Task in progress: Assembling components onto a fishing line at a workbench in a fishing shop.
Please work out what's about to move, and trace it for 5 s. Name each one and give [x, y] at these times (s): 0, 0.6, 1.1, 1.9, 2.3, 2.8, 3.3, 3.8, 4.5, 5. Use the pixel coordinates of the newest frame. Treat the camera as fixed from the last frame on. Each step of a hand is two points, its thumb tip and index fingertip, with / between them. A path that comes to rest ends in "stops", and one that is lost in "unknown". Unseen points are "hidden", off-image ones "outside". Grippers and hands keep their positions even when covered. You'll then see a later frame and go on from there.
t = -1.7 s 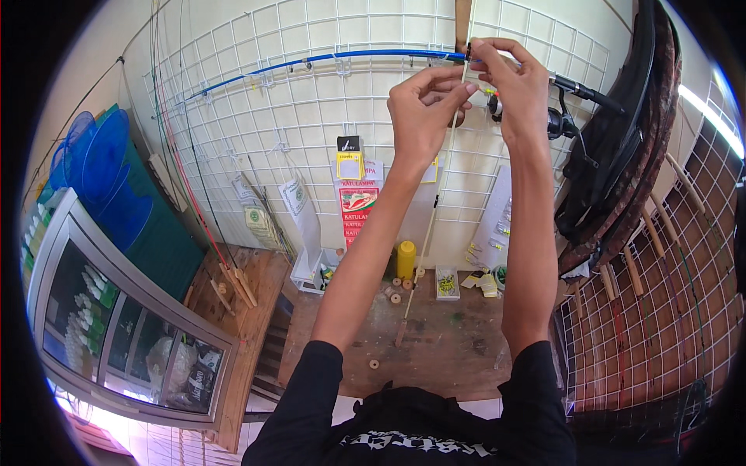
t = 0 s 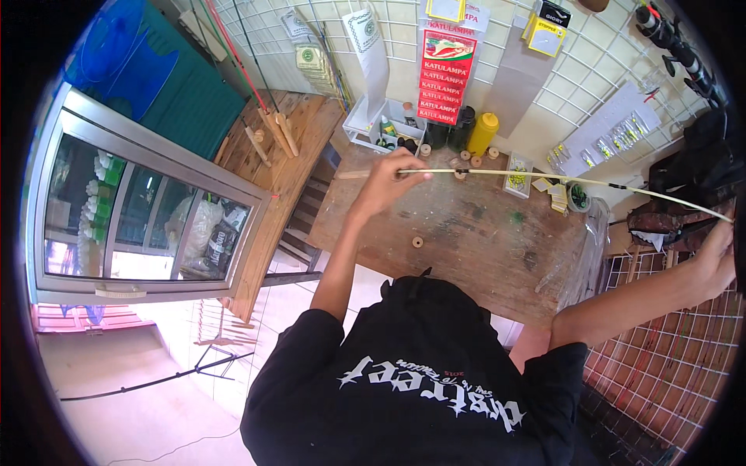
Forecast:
pale yellow fishing rod: [548, 177] [461, 199] [460, 212] [514, 228] stops
left hand: [428, 178]/[426, 170] [332, 193]/[334, 184] [402, 208]/[404, 181] [481, 223]/[489, 216] [477, 221]/[485, 216] [476, 220]/[485, 215] [475, 221]/[486, 216] [474, 225]/[482, 220] [476, 226]/[485, 220] [469, 224]/[475, 218]

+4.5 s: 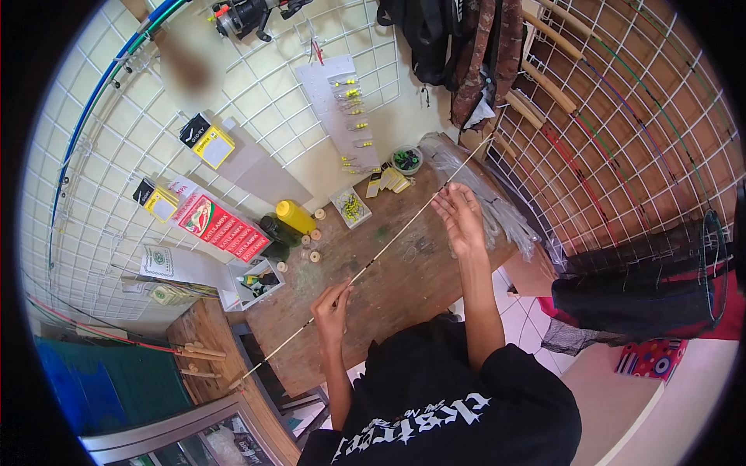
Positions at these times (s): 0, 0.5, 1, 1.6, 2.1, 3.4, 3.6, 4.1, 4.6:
pale yellow fishing rod: [369, 263] [369, 265] [380, 251] [386, 257] [378, 256] [379, 247] stops
left hand: [348, 289]/[348, 279] [345, 290]/[343, 283] [344, 291]/[340, 286] [369, 275]/[353, 257] [476, 164]/[468, 157] [470, 155]/[466, 155] stops
right hand: [453, 186]/[451, 186] [473, 166]/[471, 166] [493, 145]/[490, 146] [494, 143]/[491, 144] [498, 140]/[495, 140] [490, 145]/[487, 145] stops

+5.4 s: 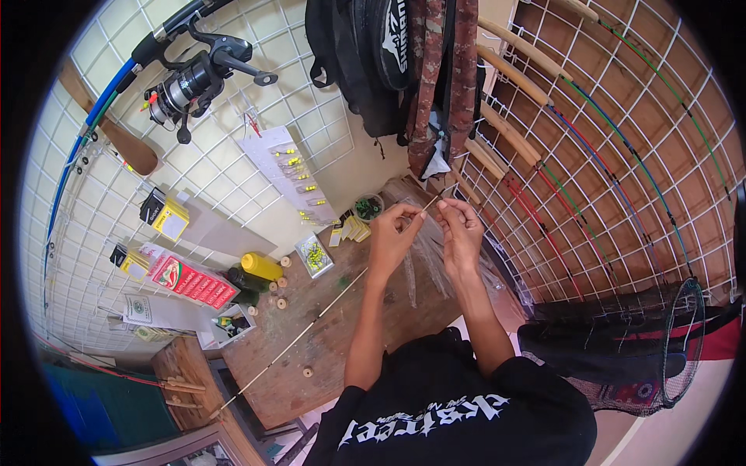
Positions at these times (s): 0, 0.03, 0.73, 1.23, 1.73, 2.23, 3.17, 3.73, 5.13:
pale yellow fishing rod: [324, 312] [324, 312] [323, 315] [321, 325] [325, 330] [314, 339] [296, 339] [288, 335] [272, 350]
small wooden spool: [308, 373] [308, 373] [308, 373] [308, 373] [308, 373] [308, 373] [325, 413] [385, 439] hidden
left hand: [422, 217]/[419, 214] [422, 217]/[419, 214] [424, 218]/[422, 217] [420, 218]/[415, 216] [431, 237]/[428, 230] [308, 362]/[302, 364] [326, 410]/[322, 412] [382, 438]/[384, 438] [290, 327]/[293, 321]
right hand: [443, 206]/[445, 200] [444, 205]/[446, 200] [450, 197]/[451, 187] [455, 190]/[455, 186] [463, 207]/[460, 204] [449, 209]/[448, 208] [427, 195]/[427, 197] [412, 187]/[412, 189] [377, 249]/[379, 248]

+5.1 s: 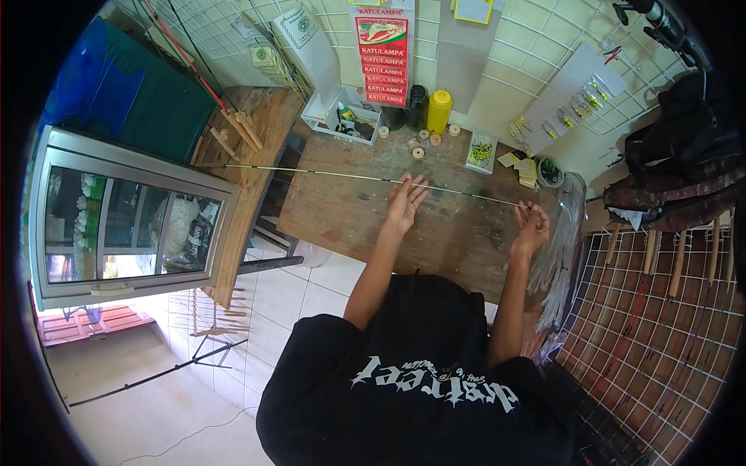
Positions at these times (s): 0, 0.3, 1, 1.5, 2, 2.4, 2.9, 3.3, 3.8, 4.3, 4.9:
left hand: [408, 177]/[411, 175] [406, 177]/[410, 174] [395, 189]/[400, 196] [317, 118]/[315, 117] [321, 117]/[319, 116] [322, 121]/[320, 119] [341, 120]/[341, 119] [451, 199]/[451, 196] [486, 231]/[484, 228] [491, 225]/[491, 224] [490, 225]/[491, 225]
right hand: [535, 206]/[535, 207] [561, 227]/[560, 227] [526, 223]/[527, 220] [507, 218]/[508, 215] [509, 218]/[510, 217] [507, 217]/[509, 214] [507, 223]/[511, 219] [504, 234]/[506, 226] [505, 240]/[507, 235] [509, 241]/[513, 234] [509, 239]/[513, 234]

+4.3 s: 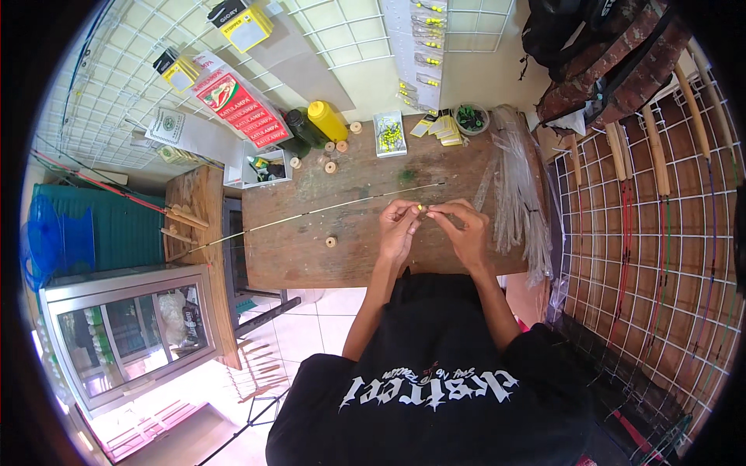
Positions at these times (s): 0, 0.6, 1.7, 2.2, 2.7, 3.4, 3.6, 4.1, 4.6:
tiny yellow fishing float: [421, 207] [422, 208] [427, 207] hidden hidden [436, 200] [455, 187] [448, 184] [444, 197]
left hand: [415, 206]/[415, 205] [415, 206]/[417, 205] [423, 212]/[423, 206] [428, 215]/[429, 208] [429, 214]/[428, 214] [418, 199]/[414, 197] [413, 197]/[408, 194] [417, 216]/[415, 216] [426, 192]/[424, 194]
right hand: [435, 216]/[436, 207] [436, 214]/[437, 206] [435, 217]/[435, 205] [442, 217]/[444, 209] [438, 218]/[442, 210] [445, 213]/[448, 199] [457, 206]/[459, 193] [431, 226]/[429, 218] [453, 215]/[450, 209]

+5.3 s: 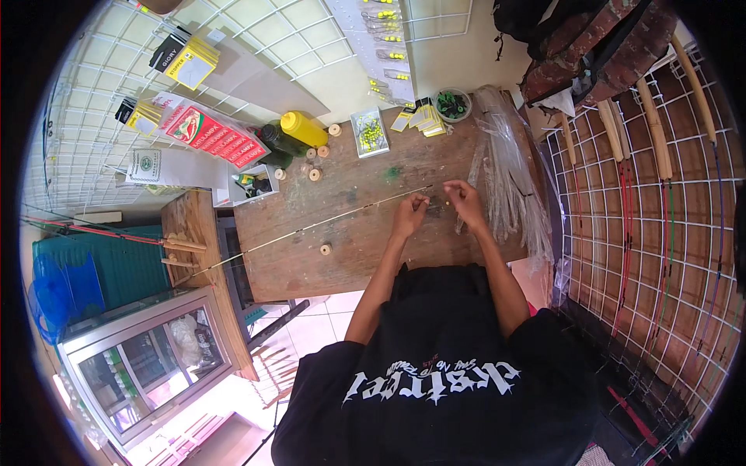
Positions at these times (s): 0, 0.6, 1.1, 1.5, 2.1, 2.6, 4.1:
tiny yellow fishing float: [444, 199] [452, 207] [438, 213] [434, 212] [430, 212] hidden [426, 205]
left hand: [426, 201]/[426, 200] [443, 204]/[452, 194] [431, 204]/[436, 200] [424, 200]/[430, 198] [428, 201]/[428, 198] [426, 203]/[428, 198] [422, 199]/[423, 197]
right hand: [444, 191]/[443, 186] [469, 199]/[465, 191] [463, 202]/[462, 197] [447, 202]/[446, 203] [436, 199]/[435, 198] stops

